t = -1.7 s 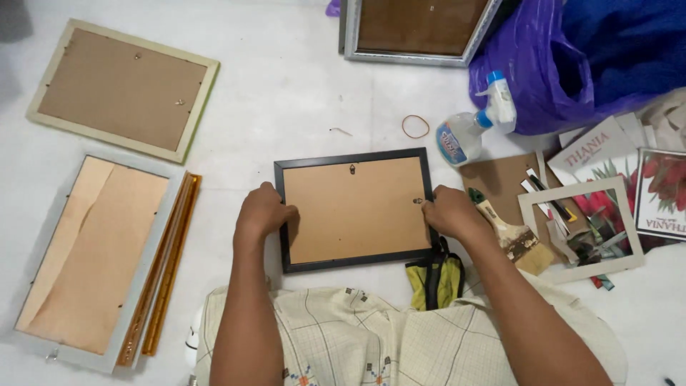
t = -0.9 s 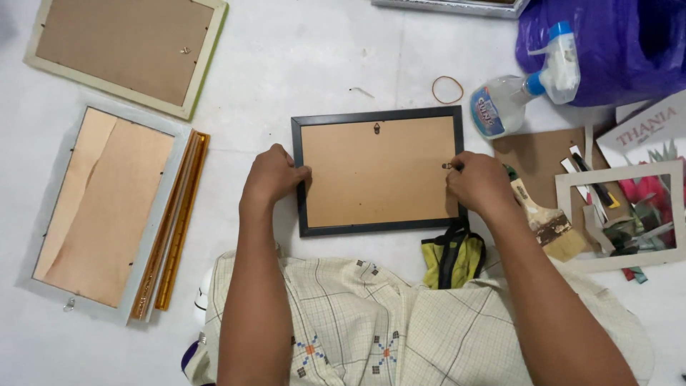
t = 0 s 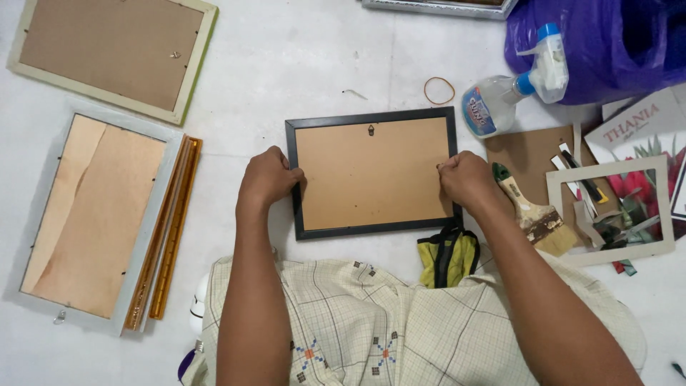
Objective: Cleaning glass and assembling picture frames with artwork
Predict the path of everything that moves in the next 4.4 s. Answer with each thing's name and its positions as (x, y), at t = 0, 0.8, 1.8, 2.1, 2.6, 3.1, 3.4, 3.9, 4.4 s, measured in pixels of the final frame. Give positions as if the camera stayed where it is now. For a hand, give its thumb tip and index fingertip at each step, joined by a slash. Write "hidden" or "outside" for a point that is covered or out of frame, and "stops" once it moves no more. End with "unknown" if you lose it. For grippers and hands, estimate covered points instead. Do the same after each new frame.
left hand: (296, 177)/(286, 174) (294, 177)/(286, 174) (299, 176)/(286, 175) (297, 176)/(286, 175) (301, 171)/(299, 185) (306, 167)/(296, 160) (309, 167)/(292, 145) (310, 168)/(296, 142) (311, 171)/(296, 139)
right hand: (448, 171)/(446, 173) (455, 167)/(453, 172) (446, 161)/(459, 157) (450, 158)/(455, 156) (455, 152)/(458, 154) (453, 156)/(459, 148) (452, 156)/(456, 146) stops

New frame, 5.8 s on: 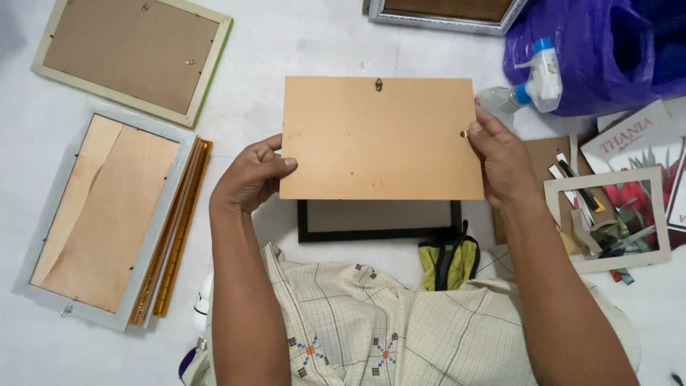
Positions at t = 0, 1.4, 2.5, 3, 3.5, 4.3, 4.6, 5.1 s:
tan backing board: (381, 137) (271, 35) (285, 37) stops
grey paper sheet: (377, 214) (377, 214) (377, 214) (376, 173) (385, 177) (385, 165) (383, 161) (380, 173)
left hand: (284, 164)/(291, 139) (275, 102)/(270, 92) (293, 120)/(265, 106) (375, 203)/(324, 179) (380, 207)/(319, 183) (389, 216)/(339, 176) (347, 184)/(351, 184) (328, 170)/(334, 185)
right hand: (474, 126)/(472, 109) (419, 156)/(419, 156) (427, 176)/(430, 161) (412, 195)/(425, 178) (410, 220)/(433, 198) (423, 203)/(431, 169) (436, 179)/(432, 164) (442, 168)/(438, 166)

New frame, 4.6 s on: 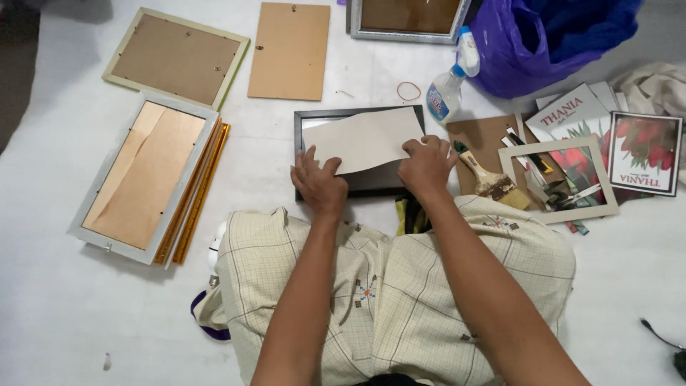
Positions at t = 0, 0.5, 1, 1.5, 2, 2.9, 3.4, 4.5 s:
grey paper sheet: (362, 140) (359, 146) (354, 132) (347, 126) (295, 81) (279, 78) stops
wide paintbrush with green-tipped handle: (489, 180) (489, 180) (489, 180) (489, 180) (489, 180) (489, 180) (489, 180) (478, 164)
left hand: (336, 164)/(340, 165) (320, 150)/(325, 162) (271, 132)/(304, 150) (294, 167)/(291, 151) (267, 134)/(260, 125) (274, 135)/(251, 134) (347, 176)/(340, 165) (299, 168)/(283, 168)
right hand: (409, 161)/(406, 150) (411, 149)/(408, 148) (422, 141)/(411, 129) (419, 137)/(407, 121) (391, 161)/(393, 148) (402, 178)/(408, 174) (423, 203)/(424, 196) (471, 153)/(476, 159)

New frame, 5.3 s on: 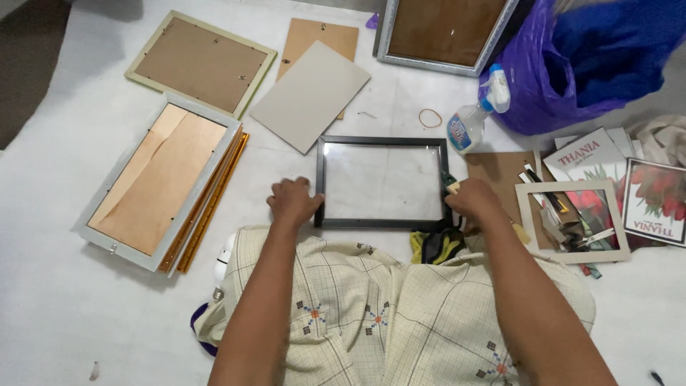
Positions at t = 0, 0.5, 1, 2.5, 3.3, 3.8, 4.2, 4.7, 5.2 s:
wide paintbrush with green-tipped handle: (480, 208) (430, 169) (429, 143) (432, 154) (334, 154) (376, 147) (330, 190) (344, 194) (363, 190)
left hand: (321, 196)/(306, 186) (330, 188)/(280, 165) (320, 175)/(281, 166) (315, 152)/(272, 134) (307, 144)/(270, 135) (306, 143)/(269, 133) (303, 145)/(269, 135) stops
right hand: (453, 201)/(462, 198) (435, 150)/(435, 162) (426, 153)/(428, 148) (442, 151)/(442, 150) (345, 142)/(345, 144) (397, 160)/(390, 151) (348, 200)/(343, 192) (361, 195)/(362, 189) (378, 189)/(381, 184)

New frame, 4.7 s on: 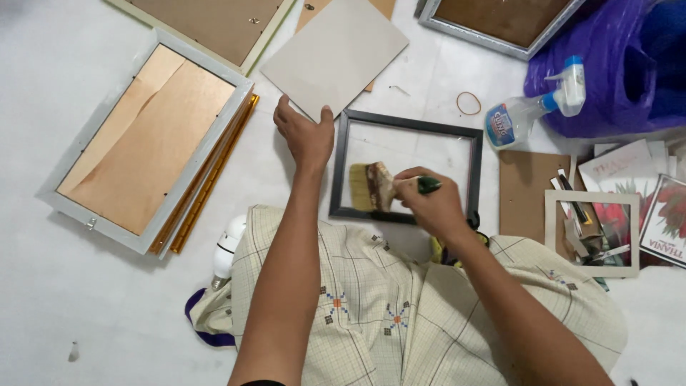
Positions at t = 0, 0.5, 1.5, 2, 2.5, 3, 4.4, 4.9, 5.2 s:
wide paintbrush with green-tipped handle: (386, 187) (409, 185) (496, 191) (502, 175) (491, 195) (509, 145) (497, 141) (490, 177) (482, 170)
yellow and black cloth: (446, 251) (446, 251) (446, 251) (458, 238) (466, 255) (453, 257) stops
left hand: (326, 112)/(286, 98) (327, 112)/(287, 100) (327, 119)/(289, 103) (505, 276)/(485, 237) (478, 272)/(469, 240) (400, 137)/(383, 118) (373, 126)/(355, 111) stops
right hand: (399, 186)/(398, 178) (422, 183)/(422, 176) (518, 188)/(508, 186) (511, 169)/(514, 164) (490, 186)/(488, 183) (513, 147)/(511, 136) (505, 145)/(506, 134) (496, 162)/(498, 169) (490, 167)/(504, 140)

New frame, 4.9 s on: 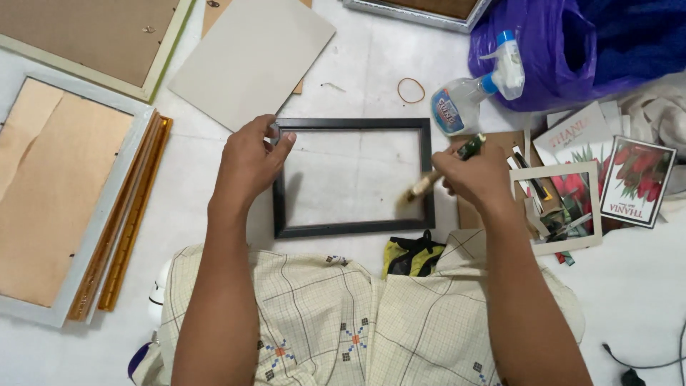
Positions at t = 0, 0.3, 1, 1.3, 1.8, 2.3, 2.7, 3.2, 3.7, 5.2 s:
wide paintbrush with green-tipped handle: (434, 177) (424, 172) (404, 152) (373, 196) (371, 182) (332, 207) (328, 203) (320, 189) (312, 186) (376, 202)
left hand: (289, 138)/(272, 122) (291, 138)/(273, 123) (293, 140)/(274, 124) (290, 139)/(273, 122) (288, 138)/(271, 121) (277, 128)/(256, 109) (270, 123)/(247, 103) (263, 114)/(240, 97) (269, 115)/(246, 98) (270, 124)/(249, 106)
right hand: (439, 160)/(442, 167) (431, 169)/(445, 135) (403, 142)/(410, 153) (369, 186)/(379, 194) (369, 192)/(365, 179) (333, 219)/(322, 205) (336, 216)/(315, 198) (309, 177)/(315, 177) (298, 176)/(313, 183) (373, 206)/(362, 188)

